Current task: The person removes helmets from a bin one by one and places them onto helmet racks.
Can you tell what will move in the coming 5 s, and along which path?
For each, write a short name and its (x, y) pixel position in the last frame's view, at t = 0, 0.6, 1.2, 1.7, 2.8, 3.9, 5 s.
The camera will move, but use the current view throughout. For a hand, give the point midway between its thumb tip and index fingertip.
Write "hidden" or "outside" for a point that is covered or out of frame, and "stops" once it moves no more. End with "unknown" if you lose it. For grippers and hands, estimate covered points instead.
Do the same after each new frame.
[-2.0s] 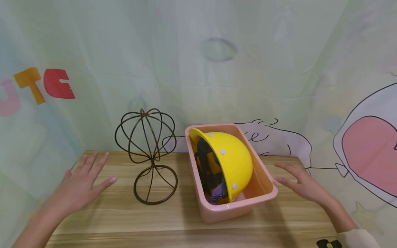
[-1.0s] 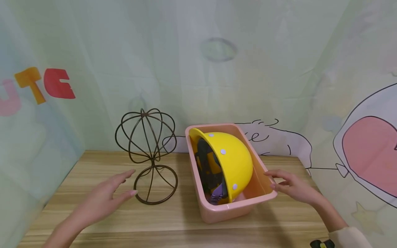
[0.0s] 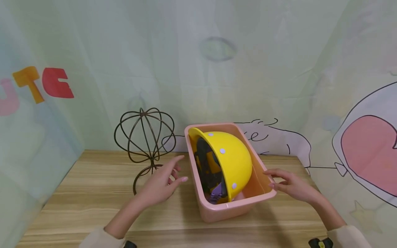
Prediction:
left hand: (179, 166) (210, 163) (219, 162) (219, 161) (210, 156) (206, 155) (199, 144)

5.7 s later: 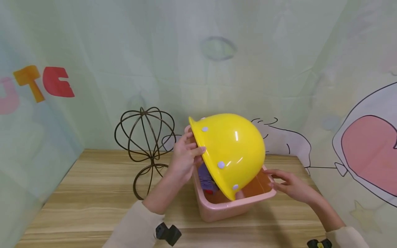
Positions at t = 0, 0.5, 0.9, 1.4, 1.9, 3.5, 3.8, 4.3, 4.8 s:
yellow hard hat: (230, 152) (228, 145) (217, 134) (196, 123) (172, 121) hidden (150, 133) stops
left hand: (194, 139) (189, 133) (174, 125) (150, 117) (123, 119) unknown

